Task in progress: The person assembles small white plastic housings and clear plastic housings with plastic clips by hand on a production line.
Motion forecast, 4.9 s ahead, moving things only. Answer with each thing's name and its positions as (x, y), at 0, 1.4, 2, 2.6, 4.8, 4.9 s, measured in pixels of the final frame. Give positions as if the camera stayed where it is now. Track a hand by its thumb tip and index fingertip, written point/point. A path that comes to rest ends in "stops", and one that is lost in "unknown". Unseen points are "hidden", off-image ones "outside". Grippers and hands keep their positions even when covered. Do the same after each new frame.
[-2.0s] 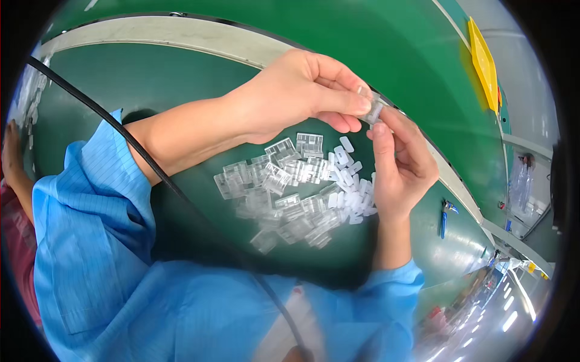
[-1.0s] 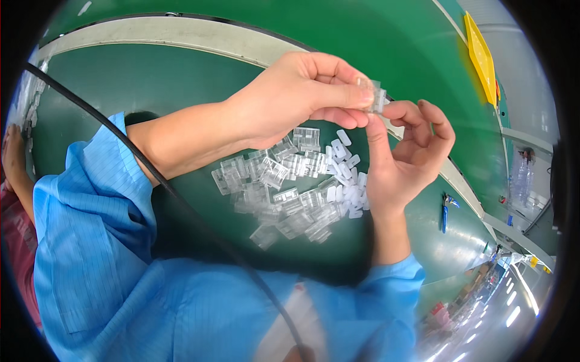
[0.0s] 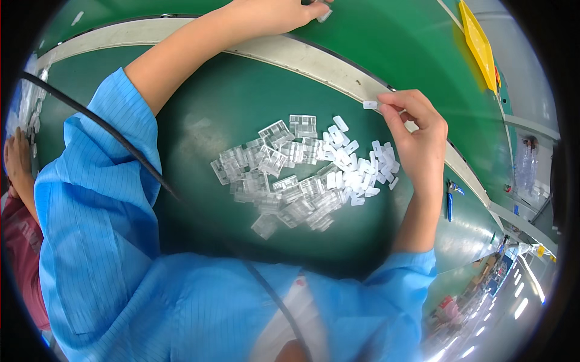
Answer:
clear plastic housing with white clip: (324, 14) (303, 13) hidden hidden hidden hidden
clear plastic housing: (303, 126) (364, 82) (364, 91) (366, 98) (368, 90) (366, 89)
small white plastic clip: (371, 105) (378, 95) (369, 100) (370, 110) (372, 97) (371, 97)
left hand: (327, 6)/outside (358, 81)/(359, 76) (360, 96)/(357, 89) (357, 100)/(357, 93) (366, 94)/(364, 89) (364, 93)/(362, 88)
right hand: (388, 107)/(386, 97) (386, 103)/(383, 89) (377, 105)/(383, 93) (380, 116)/(383, 106) (379, 109)/(388, 99) (377, 110)/(385, 98)

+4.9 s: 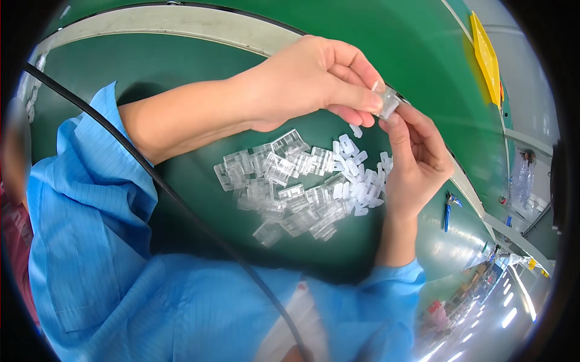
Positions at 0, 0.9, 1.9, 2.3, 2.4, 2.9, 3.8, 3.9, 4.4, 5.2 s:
clear plastic housing: (385, 100) (383, 96) (334, 29) (334, 29) (334, 29) (334, 29) (334, 29) (334, 29) (334, 29) hidden
small white plastic clip: (390, 110) (391, 101) (340, 33) (340, 33) (340, 33) (340, 33) (340, 33) (340, 33) hidden hidden
clear plastic housing: (290, 145) (290, 145) (290, 145) (318, 116) (329, 111) (360, 109) (370, 115) (371, 117) (365, 126) (364, 137)
small white plastic clip: (356, 130) (356, 130) (361, 135) (371, 125) (370, 121) (377, 128) (388, 123) (382, 124) (376, 143) (368, 150)
left hand: (381, 103)/(378, 97) (382, 98)/(380, 94) (284, 115)/(317, 101) (303, 127)/(335, 113) (315, 117)/(344, 102) (353, 119)/(366, 103) (359, 119)/(369, 101) (358, 117)/(370, 100) (360, 127)/(368, 115) (359, 140)/(364, 128)
right hand: (390, 120)/(399, 109) (380, 116)/(431, 100) (366, 139)/(363, 123) (373, 130)/(376, 117) (373, 129)/(376, 117) (382, 137)/(386, 123) (387, 127)/(395, 116) (384, 128)/(394, 119) (380, 146)/(383, 133) (380, 147)/(382, 135)

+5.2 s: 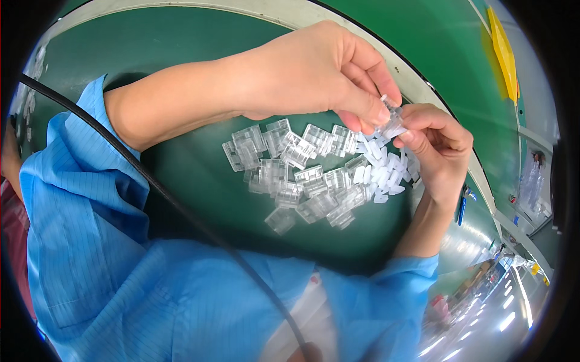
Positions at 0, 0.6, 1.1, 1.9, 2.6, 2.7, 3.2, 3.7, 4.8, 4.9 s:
clear plastic housing: (390, 118) (389, 109) (388, 119) (383, 119) (382, 123) (383, 121) (387, 109) (388, 110) (382, 97) (383, 100)
small white plastic clip: (396, 132) (394, 120) (391, 132) (387, 133) (385, 133) (387, 132) (392, 121) stops
left hand: (387, 120)/(389, 108) (386, 111)/(387, 101) (389, 121)/(387, 113) (382, 129)/(380, 123) (383, 127)/(379, 123) (384, 126)/(382, 121) (391, 113)/(390, 111) (390, 117)/(391, 111) (381, 91)/(393, 90) (383, 97)/(393, 93)
right hand: (405, 131)/(407, 118) (394, 124)/(404, 111) (393, 135)/(404, 120) (386, 138)/(399, 123) (388, 140)/(400, 122) (387, 140)/(400, 122) (390, 131)/(403, 113) (404, 123)/(405, 110) (404, 132)/(407, 113) (399, 131)/(402, 113)

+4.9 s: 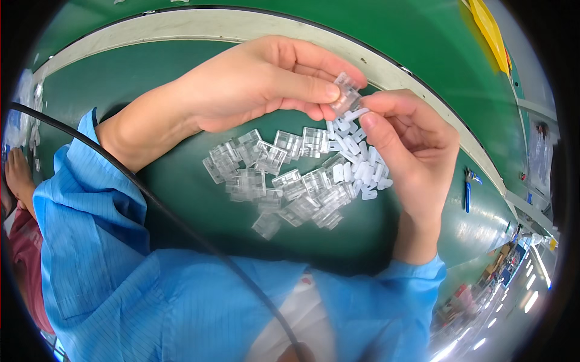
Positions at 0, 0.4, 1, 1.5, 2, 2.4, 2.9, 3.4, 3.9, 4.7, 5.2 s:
clear plastic housing: (345, 94) (350, 97) (352, 102) (358, 99) (351, 94) (357, 90) (338, 23) outside outside hidden hidden
small white plastic clip: (357, 114) (367, 109) (362, 112) (367, 111) (359, 101) (367, 94) (344, 30) (318, 1) hidden hidden hidden
clear plastic housing: (269, 157) (269, 157) (269, 157) (269, 157) (269, 157) (269, 157) (269, 157) hidden hidden (353, 82) (356, 95)
small white plastic clip: hidden hidden hidden hidden hidden hidden hidden (366, 120) (370, 100) (372, 100) (369, 107)
left hand: (341, 91)/(359, 85) (346, 100)/(362, 91) (348, 104)/(353, 102) (355, 99)/(362, 96) (351, 89)/(364, 86) (345, 77)/(366, 81) (344, 32)/(349, 27) (315, 142)/(315, 118) (316, 144)/(330, 124) (349, 82)/(358, 80) (350, 95)/(360, 89)
right hand: (367, 122)/(368, 103) (371, 115)/(376, 100) (365, 115)/(377, 108) (368, 120)/(380, 100) (363, 116)/(371, 93) (363, 112)/(377, 88) (369, 100)/(370, 80) (368, 124)/(368, 109) (377, 107)/(377, 96) (380, 106)/(380, 87) (377, 111)/(379, 97)

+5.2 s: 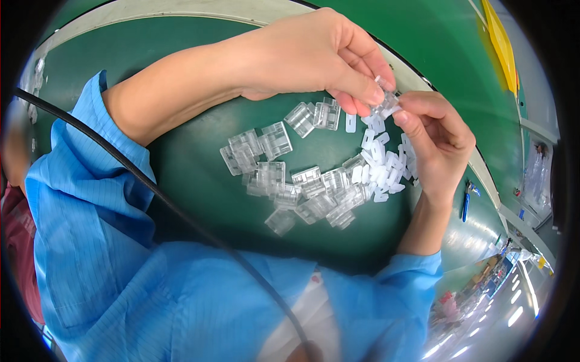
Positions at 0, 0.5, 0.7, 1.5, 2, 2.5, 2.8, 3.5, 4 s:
clear plastic housing: (385, 100) (387, 105) (386, 99) (392, 91) (386, 98) (388, 91) (378, 48) (325, 6) (325, 6)
small white plastic clip: (391, 111) (392, 117) (392, 108) (400, 97) (391, 99) (406, 93) (387, 54) (361, 28) hidden
clear plastic housing: (327, 114) (327, 114) (327, 114) (327, 114) (327, 114) (327, 114) (327, 114) (345, 96) (382, 85)
small white plastic clip: (351, 122) (351, 122) (351, 122) (351, 122) (351, 122) (351, 122) (351, 122) (356, 112) (399, 92)
left hand: (379, 99)/(385, 93) (381, 104)/(383, 97) (380, 101)/(382, 94) (395, 86)/(396, 85) (390, 87)/(394, 86) (390, 75)/(402, 78) (389, 51)/(392, 44) (323, 107)/(341, 90) (376, 95)/(378, 81)
right hand: (398, 117)/(402, 103) (396, 124)/(401, 112) (391, 115)/(400, 108) (405, 105)/(412, 95) (376, 119)/(399, 95) (392, 107)/(416, 106) (399, 88)/(411, 82) (364, 125)/(366, 107) (405, 98)/(404, 87)

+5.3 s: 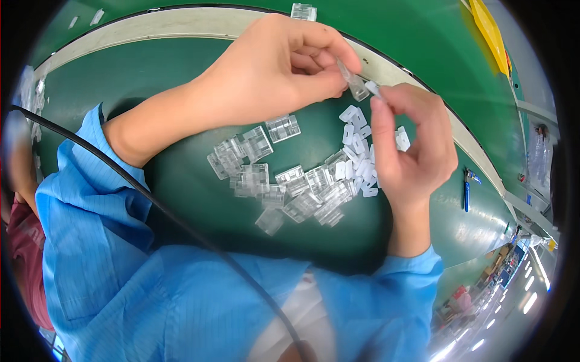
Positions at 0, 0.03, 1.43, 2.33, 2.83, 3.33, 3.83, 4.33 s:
clear plastic housing: (353, 81) (355, 79) (363, 95) (357, 95) (357, 90) (353, 109) (351, 112) (350, 90)
small white plastic clip: (372, 89) (370, 88) (367, 104) (360, 105) (361, 100) (354, 121) (351, 122) (355, 94)
left hand: (336, 82)/(348, 75) (338, 81)/(351, 73) (361, 95)/(367, 86) (357, 95)/(364, 86) (355, 89)/(362, 81) (353, 107)/(358, 100) (352, 115)/(353, 107) (356, 85)/(357, 79)
right hand: (378, 99)/(388, 88) (378, 99)/(387, 89) (374, 110)/(385, 95) (363, 120)/(378, 100) (365, 111)/(376, 92) (362, 130)/(368, 108) (348, 129)/(367, 112) (358, 116)/(370, 82)

